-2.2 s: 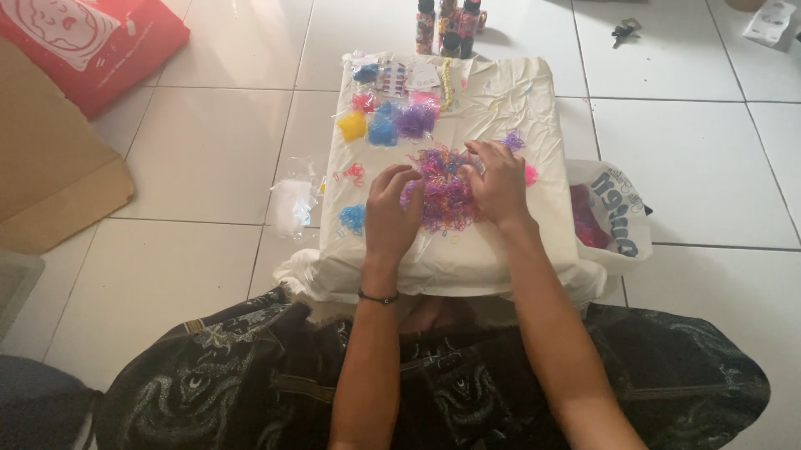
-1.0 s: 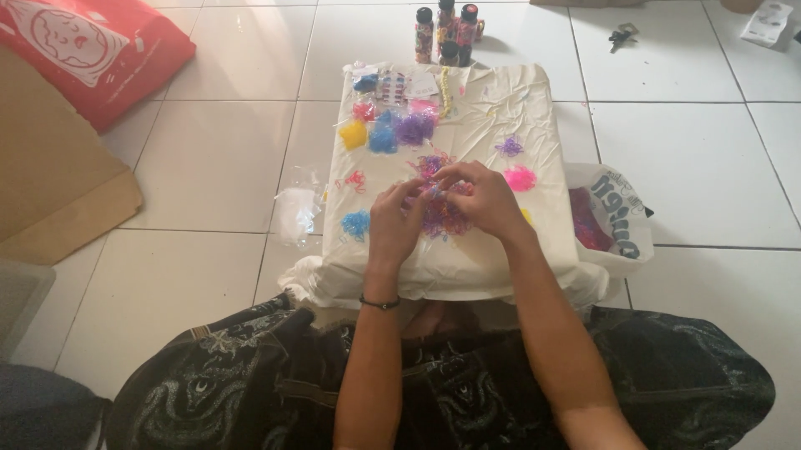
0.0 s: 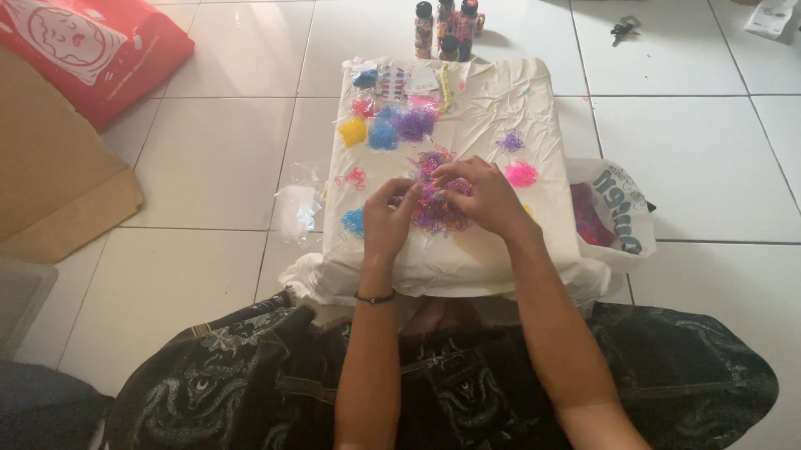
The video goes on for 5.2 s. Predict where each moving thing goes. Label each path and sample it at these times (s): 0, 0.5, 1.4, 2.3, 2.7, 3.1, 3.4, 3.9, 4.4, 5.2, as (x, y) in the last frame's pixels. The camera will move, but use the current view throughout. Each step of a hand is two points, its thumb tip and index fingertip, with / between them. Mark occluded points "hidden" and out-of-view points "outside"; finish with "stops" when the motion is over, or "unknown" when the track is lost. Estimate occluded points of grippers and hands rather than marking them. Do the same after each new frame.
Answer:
left hand: (421, 189)/(419, 185) (403, 182)/(404, 183) (347, 199)/(344, 203) (399, 201)/(395, 200) (415, 195)/(414, 189) (439, 190)/(438, 187) (437, 192)/(434, 189) (446, 191)/(438, 183) (440, 188)/(437, 185) (441, 193)/(439, 191)
right hand: (441, 197)/(433, 175) (447, 189)/(441, 170) (452, 186)/(448, 175) (444, 198)/(445, 195) (449, 191)/(447, 186) (448, 190)/(444, 184) (451, 190)/(447, 184) (449, 191)/(445, 185) (449, 192)/(444, 185) (448, 196)/(446, 193)

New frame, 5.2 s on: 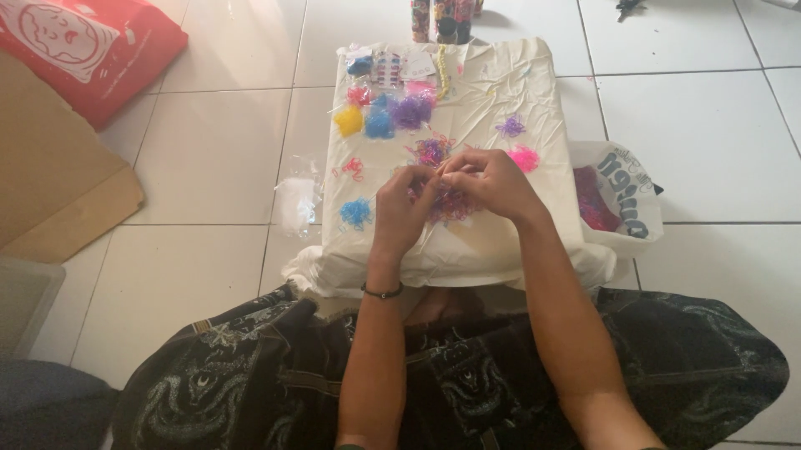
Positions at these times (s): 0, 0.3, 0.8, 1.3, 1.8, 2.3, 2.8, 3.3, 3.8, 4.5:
left hand: (439, 181)/(437, 179) (430, 181)/(428, 178) (360, 192)/(358, 189) (352, 199)/(345, 200) (403, 183)/(399, 183) (447, 175)/(445, 179) (449, 181)/(446, 180) (470, 242)/(472, 237) (467, 230)/(466, 223) (434, 170)/(431, 172)
right hand: (447, 185)/(444, 181) (451, 182)/(446, 178) (454, 182)/(452, 179) (458, 179)/(454, 177) (458, 179)/(452, 177) (452, 181)/(449, 176) (470, 162)/(467, 159) (432, 160)/(431, 157) (395, 137)/(398, 134) (571, 171)/(571, 165)

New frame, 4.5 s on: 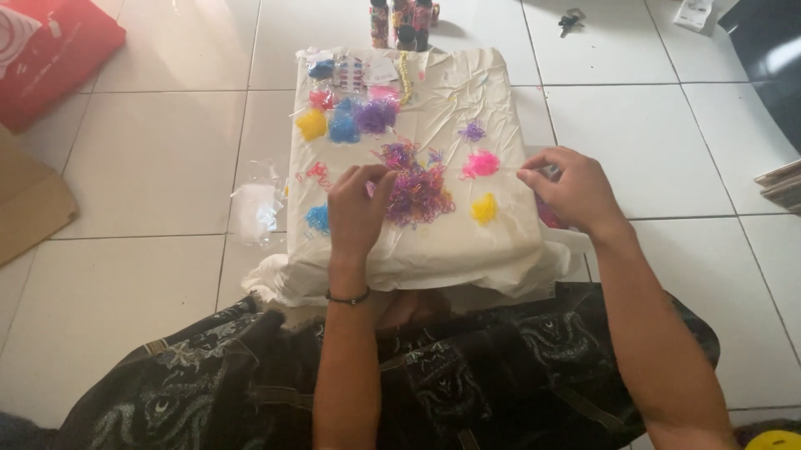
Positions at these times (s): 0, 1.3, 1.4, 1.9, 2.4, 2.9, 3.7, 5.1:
left hand: (395, 174)/(392, 177) (438, 198)/(434, 187) (444, 199)/(441, 191) (445, 201)/(442, 193) (385, 182)/(383, 179) (367, 180)/(368, 174) (368, 179)/(365, 166) (383, 176)/(380, 166)
right hand: (525, 175)/(525, 170) (450, 194)/(447, 193) (447, 195)/(444, 193) (448, 203)/(448, 196) (487, 128)/(483, 127) (444, 156)/(443, 152) (448, 157)/(448, 157) (420, 159)/(423, 159)

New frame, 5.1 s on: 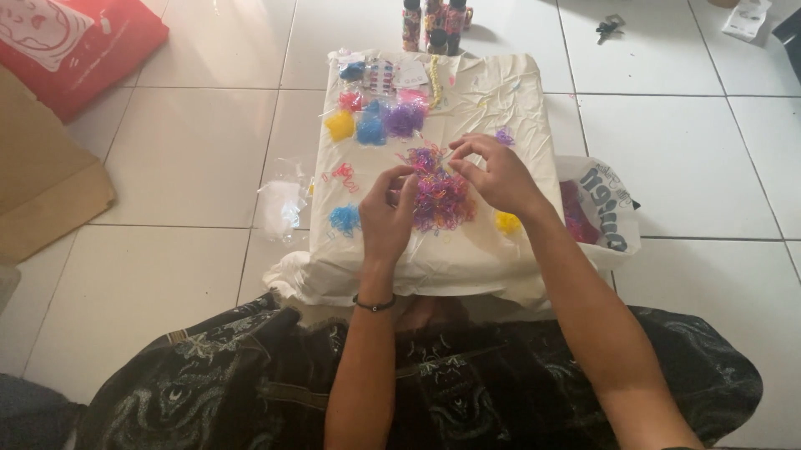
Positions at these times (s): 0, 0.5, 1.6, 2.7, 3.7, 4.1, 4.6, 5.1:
left hand: (416, 182)/(413, 171) (428, 185)/(424, 180) (348, 175)/(341, 165) (418, 179)/(414, 175) (338, 171)/(330, 161) stops
right hand: (453, 166)/(455, 166) (430, 187)/(428, 183) (466, 159)/(468, 157) (423, 179)/(429, 177) (439, 155)/(436, 152) (441, 151)/(442, 148) (433, 156)/(430, 152) (441, 152)/(446, 150)

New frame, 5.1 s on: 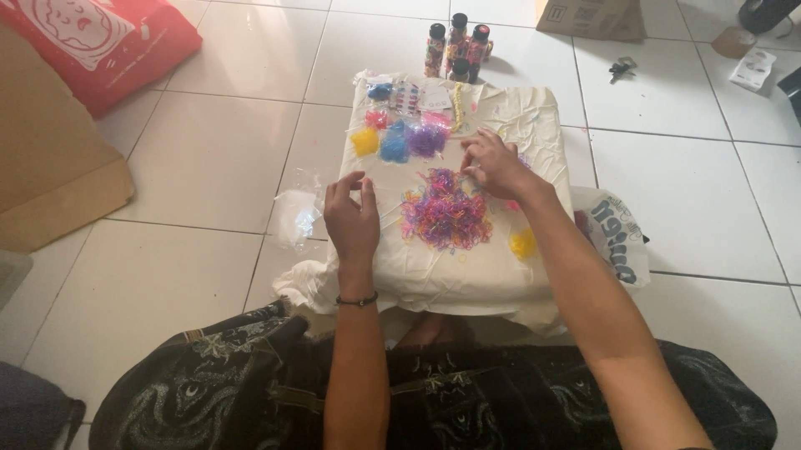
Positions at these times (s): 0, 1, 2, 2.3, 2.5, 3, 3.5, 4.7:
left hand: (368, 181)/(364, 174) (372, 182)/(367, 174) (445, 201)/(446, 196) (440, 204)/(439, 199) (443, 207)/(441, 201) (453, 203)/(448, 193) (450, 199)/(454, 193) (466, 198)/(460, 179)
right hand: (462, 172)/(467, 170) (461, 165)/(464, 166) (457, 195)/(464, 193) (465, 189)/(467, 190) (462, 190)/(466, 191) (464, 194)/(462, 195) (466, 197)/(464, 199) (474, 187)/(472, 187)

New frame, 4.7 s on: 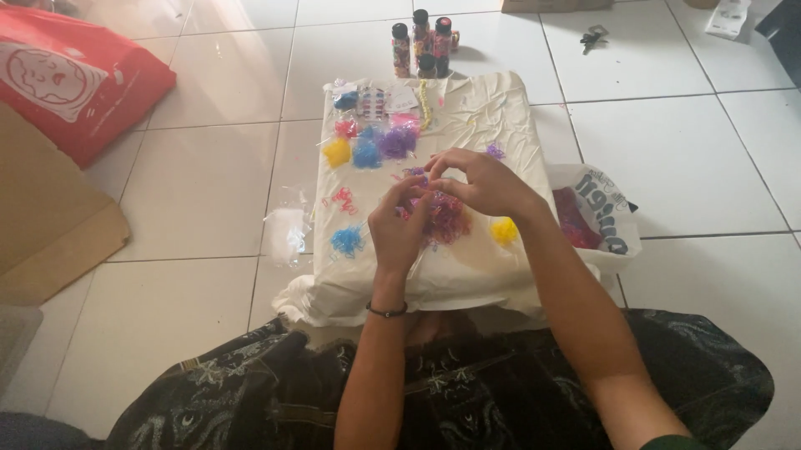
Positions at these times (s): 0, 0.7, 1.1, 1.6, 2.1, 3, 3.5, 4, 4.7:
left hand: (431, 196)/(422, 178) (415, 194)/(408, 184) (356, 189)/(353, 188) (314, 195)/(315, 179) (323, 197)/(330, 175) (335, 202)/(342, 172) (415, 193)/(403, 183) (375, 185)/(370, 180) (350, 186)/(344, 183)
right hand: (436, 185)/(435, 185) (415, 188)/(417, 182) (412, 188)/(409, 181) (450, 159)/(448, 152) (462, 150)/(460, 146) (441, 170)/(436, 154) (414, 190)/(408, 167) (414, 174)/(408, 161) (451, 187)/(445, 168)

